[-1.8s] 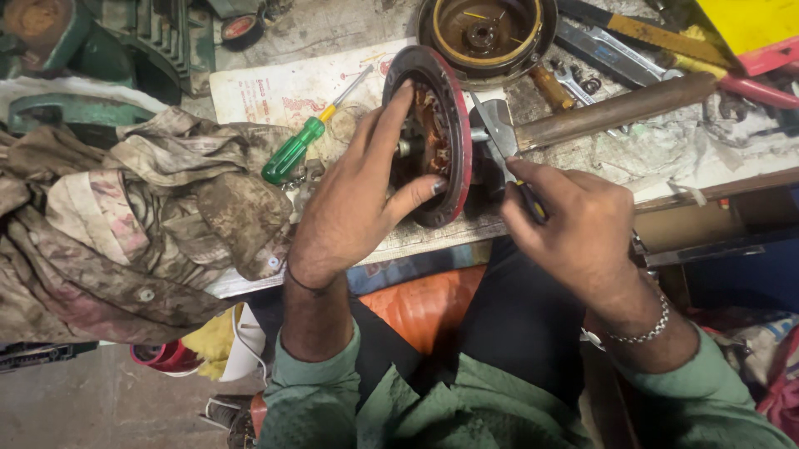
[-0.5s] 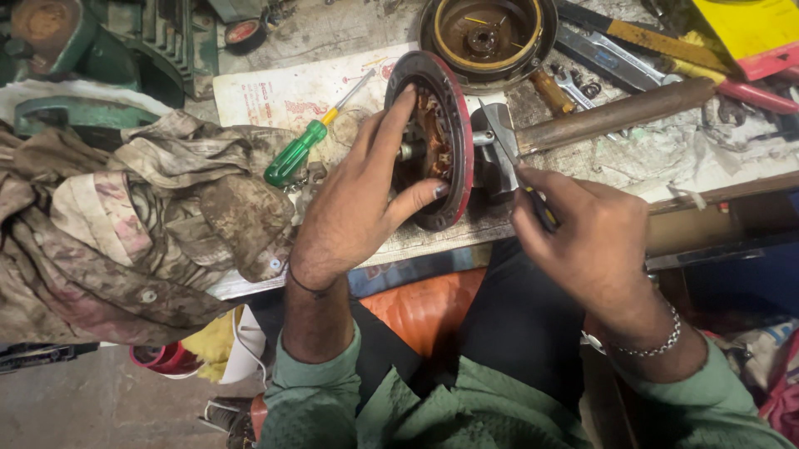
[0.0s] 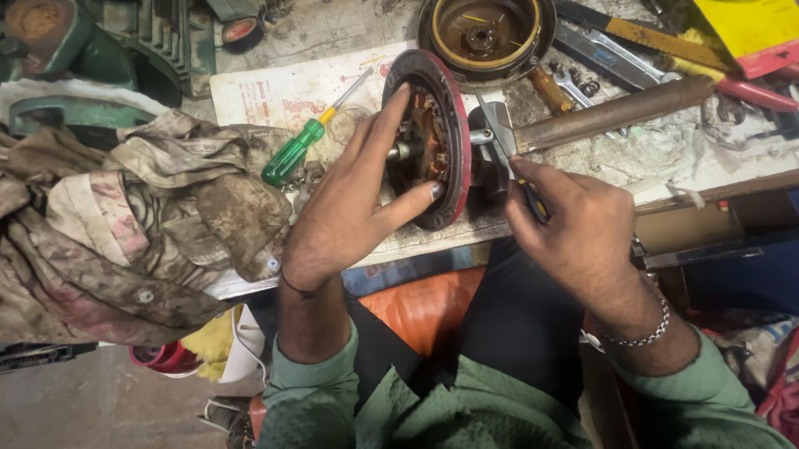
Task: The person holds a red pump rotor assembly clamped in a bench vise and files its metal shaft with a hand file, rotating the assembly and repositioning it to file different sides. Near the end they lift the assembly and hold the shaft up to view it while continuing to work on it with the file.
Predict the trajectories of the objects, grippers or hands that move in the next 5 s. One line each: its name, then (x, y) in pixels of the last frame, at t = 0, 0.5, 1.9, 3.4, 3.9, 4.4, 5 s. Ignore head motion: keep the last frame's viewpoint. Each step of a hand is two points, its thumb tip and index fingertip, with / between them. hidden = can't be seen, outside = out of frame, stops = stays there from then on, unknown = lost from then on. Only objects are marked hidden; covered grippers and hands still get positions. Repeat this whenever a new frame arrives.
red-rimmed motor assembly with copper windings and shaft: (429, 140) (431, 139) (430, 153) (436, 158) (436, 159) (437, 168) (435, 167)
hand file with black and yellow handle: (511, 163) (512, 163) (524, 188) (524, 188) (517, 174) (527, 175) (525, 172)
left hand: (436, 192)/(401, 83) (433, 192)/(400, 82) (430, 198)/(397, 94) (439, 216)/(406, 110) (443, 214)/(409, 106) (449, 225)/(415, 120) (449, 224)/(413, 117)
right hand: (510, 188)/(517, 162) (510, 189)/(517, 162) (523, 220)/(531, 195) (519, 214)/(528, 187) (525, 204)/(533, 183) (542, 208)/(545, 175) (539, 207)/(544, 176)

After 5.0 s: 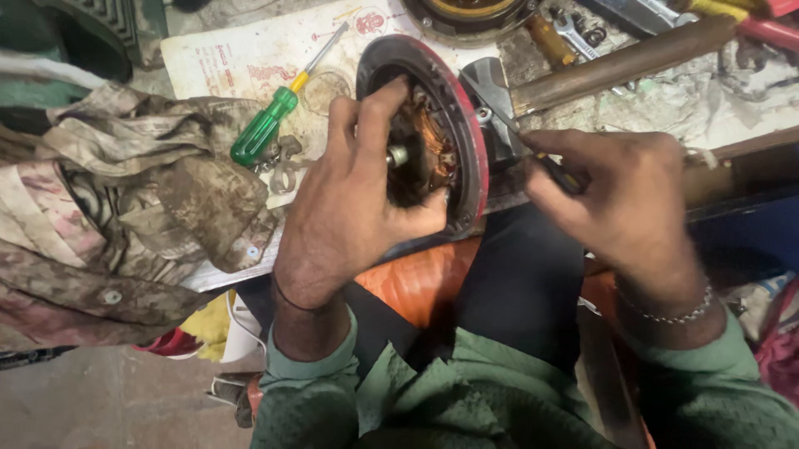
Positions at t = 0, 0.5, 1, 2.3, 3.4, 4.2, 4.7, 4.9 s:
hand file with black and yellow handle: (522, 136) (528, 145) (538, 153) (556, 112) (533, 123) (518, 133) (533, 112) (524, 122)
left hand: (442, 197)/(397, 80) (442, 210)/(408, 89) (447, 211)/(408, 90) (433, 201)/(396, 75) (417, 206)/(399, 72) (411, 206)/(395, 74) (431, 196)/(389, 66) (427, 201)/(383, 78)
right hand: (538, 173)/(542, 139) (543, 181)/(543, 141) (546, 178)/(545, 148) (566, 154)/(572, 113) (550, 153)/(545, 108) (522, 175)/(522, 122) (565, 150)/(544, 114) (565, 165)/(544, 120)

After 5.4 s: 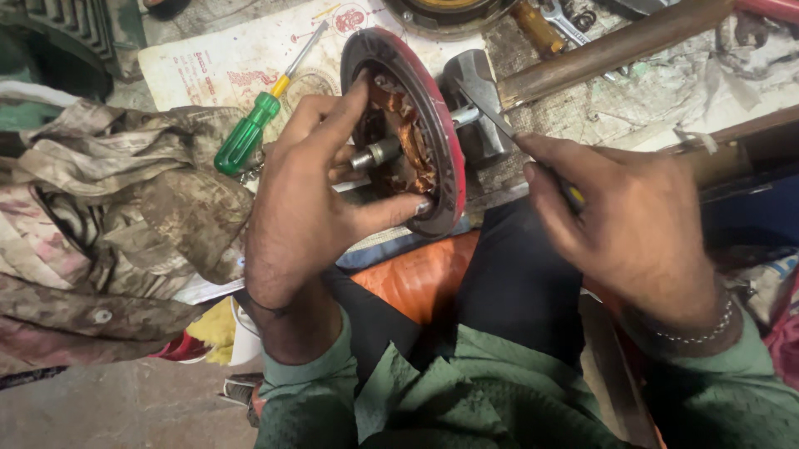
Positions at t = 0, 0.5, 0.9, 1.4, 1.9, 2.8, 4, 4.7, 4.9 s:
red-rimmed motor assembly with copper windings and shaft: (406, 132) (405, 135) (410, 143) (415, 147) (417, 149) (401, 134) stops
hand file with black and yellow handle: (518, 141) (509, 135) (529, 147) (513, 137) (503, 137) (507, 135) (514, 141) (498, 140) (500, 140)
left hand: (417, 211)/(368, 79) (419, 211)/(370, 80) (434, 217)/(376, 93) (425, 225)/(381, 95) (429, 227)/(382, 99) (417, 205)/(361, 79) (420, 192)/(364, 80) (416, 180)/(363, 92) (416, 185)/(357, 93)
right hand: (525, 163)/(519, 131) (529, 168)/(524, 139) (540, 176)/(529, 143) (529, 176)/(524, 136) (520, 179)/(514, 131) (522, 167)/(516, 132) (527, 170)/(520, 141) (506, 183)/(502, 144) (506, 177)/(502, 143)

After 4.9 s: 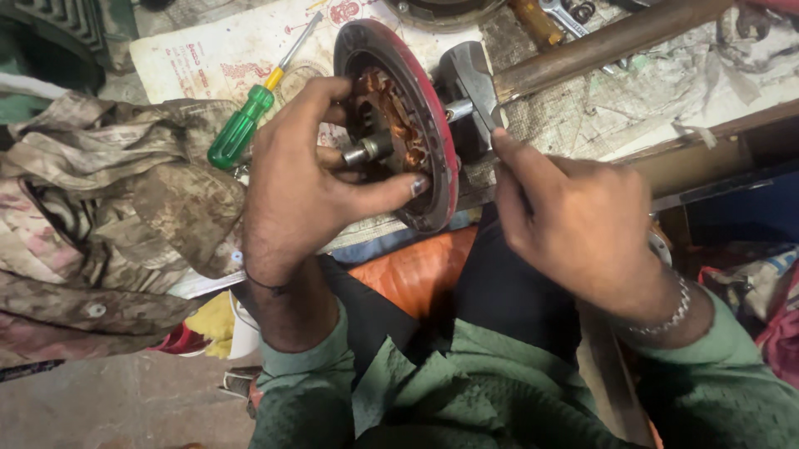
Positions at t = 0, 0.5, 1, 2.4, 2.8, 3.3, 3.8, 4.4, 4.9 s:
hand file with black and yellow handle: (497, 135) (501, 135) (503, 141) (503, 133) (497, 128) (504, 138) (507, 144) (507, 147) (492, 130)
left hand: (412, 180)/(353, 86) (415, 174)/(360, 92) (414, 178)/(355, 92) (417, 188)/(356, 65) (414, 171)/(357, 68) (412, 153)/(357, 76) (409, 144)/(362, 77) (417, 159)/(362, 83) (405, 197)/(357, 70)

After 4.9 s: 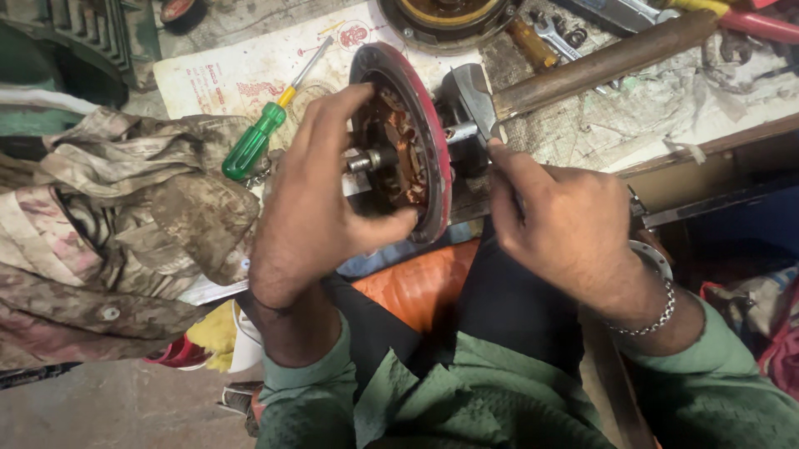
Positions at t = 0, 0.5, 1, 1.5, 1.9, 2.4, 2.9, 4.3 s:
left hand: (408, 209)/(364, 89) (411, 192)/(367, 91) (411, 191)/(362, 90) (424, 178)/(362, 98) (422, 178)/(360, 97) (423, 181)/(361, 99) (416, 190)/(360, 106) (407, 202)/(358, 111)

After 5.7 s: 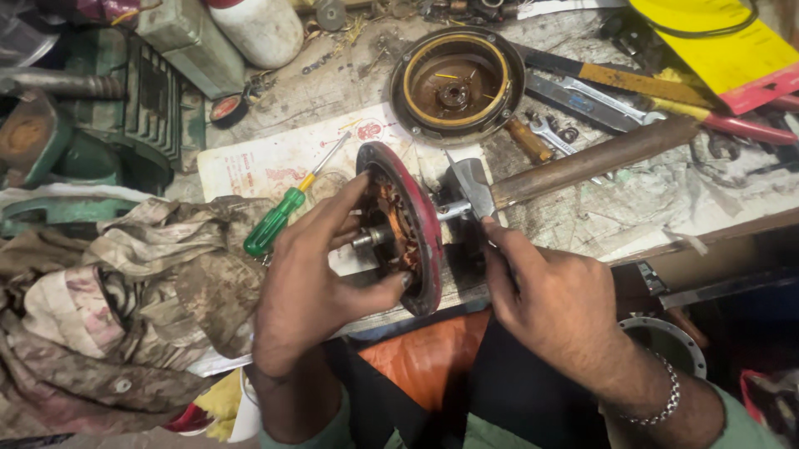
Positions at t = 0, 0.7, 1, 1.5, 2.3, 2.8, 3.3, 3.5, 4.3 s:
hand file with black and yellow handle: (487, 223) (493, 235) (493, 230) (505, 246) (502, 239) (503, 239) (504, 233) (498, 222) (492, 218)
left hand: (398, 277)/(364, 174) (407, 264)/(372, 186) (405, 257)/(367, 189) (408, 275)/(370, 172) (417, 276)/(367, 173) (418, 277)/(372, 172) (419, 271)/(377, 170) (422, 269)/(375, 166) (427, 264)/(373, 167)
right hand: (492, 259)/(493, 229) (496, 277)/(498, 238) (507, 272)/(506, 244) (504, 275)/(506, 243) (504, 271)/(505, 237) (508, 274)/(506, 239) (513, 265)/(511, 234) (503, 261)/(503, 225) (500, 256)/(495, 226)

